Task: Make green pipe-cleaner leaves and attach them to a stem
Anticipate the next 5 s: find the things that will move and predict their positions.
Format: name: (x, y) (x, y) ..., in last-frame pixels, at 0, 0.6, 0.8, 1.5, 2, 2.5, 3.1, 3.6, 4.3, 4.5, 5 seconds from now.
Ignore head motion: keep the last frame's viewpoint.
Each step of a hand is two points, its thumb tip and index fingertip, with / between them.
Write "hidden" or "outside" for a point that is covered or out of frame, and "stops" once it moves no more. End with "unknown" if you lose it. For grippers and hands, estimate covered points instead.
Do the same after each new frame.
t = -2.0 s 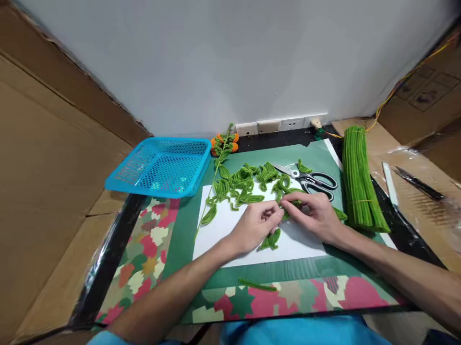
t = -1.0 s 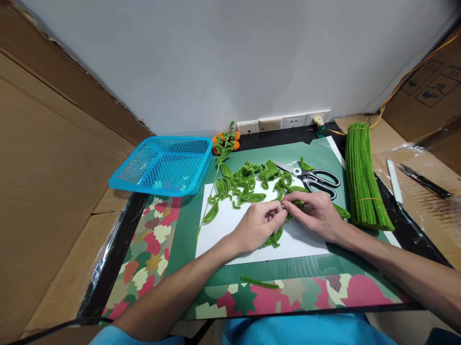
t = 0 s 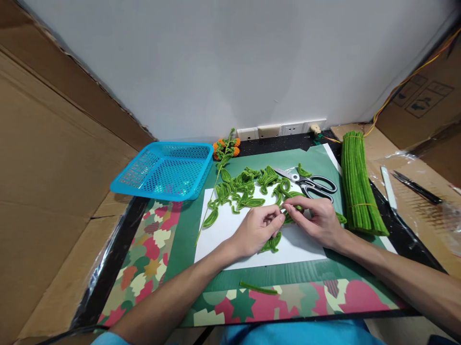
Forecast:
right hand: (288, 208)/(283, 210) (286, 208)/(282, 212) (286, 209)/(282, 212) (284, 210)/(280, 214) (283, 210)/(281, 214) (284, 211)/(281, 215) (284, 211)/(281, 217) stops

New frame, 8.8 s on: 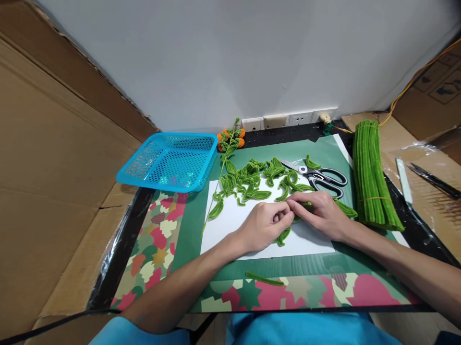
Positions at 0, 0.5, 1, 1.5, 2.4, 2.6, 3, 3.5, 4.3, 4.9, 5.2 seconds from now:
green pipe-cleaner leaf: (298, 208) (298, 209) (301, 202) (297, 203) (293, 200) stops
left hand: (297, 214)/(284, 227) (297, 213)/(285, 227) (293, 205)/(280, 219) (294, 206)/(281, 220) (296, 206)/(284, 216) (296, 207)/(283, 216) (296, 208)/(282, 218) (295, 205)/(284, 218) stops
right hand: (289, 203)/(290, 214) (289, 204)/(291, 215) (287, 196)/(289, 206) (287, 195)/(289, 208) (295, 189)/(280, 188) (295, 190)/(280, 191) (291, 191)/(279, 189) (292, 195)/(281, 195) stops

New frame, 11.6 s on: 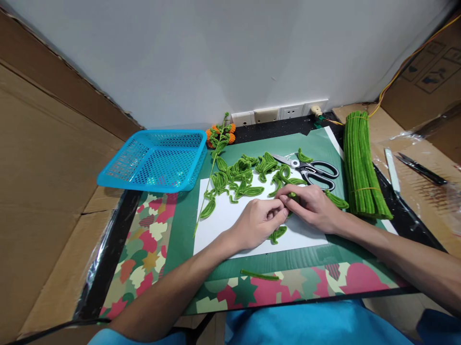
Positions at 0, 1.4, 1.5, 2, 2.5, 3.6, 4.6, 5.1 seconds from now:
left hand: (288, 210)/(274, 224) (288, 211)/(277, 225) (288, 211)/(277, 225) (286, 200)/(278, 214) (287, 200)/(278, 217) (280, 201)/(271, 211) (285, 203)/(271, 215) (281, 194)/(274, 210)
right hand: (283, 200)/(279, 205) (282, 199)/(277, 204) (283, 199)/(278, 204) (285, 193)/(278, 199) (292, 185)/(282, 195) (285, 200)/(274, 197) (283, 202)/(297, 214) (284, 196)/(307, 208)

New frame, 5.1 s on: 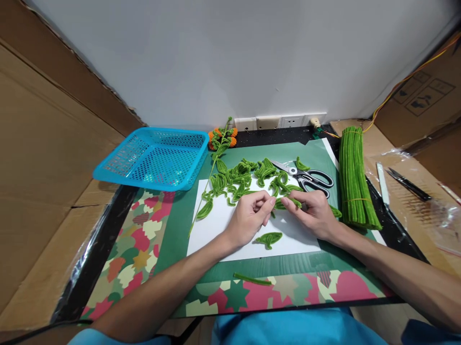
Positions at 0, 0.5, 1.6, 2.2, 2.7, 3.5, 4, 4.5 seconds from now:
left hand: (279, 199)/(271, 215) (282, 204)/(271, 221) (284, 214)/(273, 227) (285, 213)/(277, 225) (283, 213)/(280, 224) (283, 215)/(277, 226) stops
right hand: (281, 201)/(303, 214) (284, 199)/(302, 215) (280, 205)/(293, 216) (281, 205)/(296, 218) (281, 207)/(296, 218) (279, 208)/(290, 219) stops

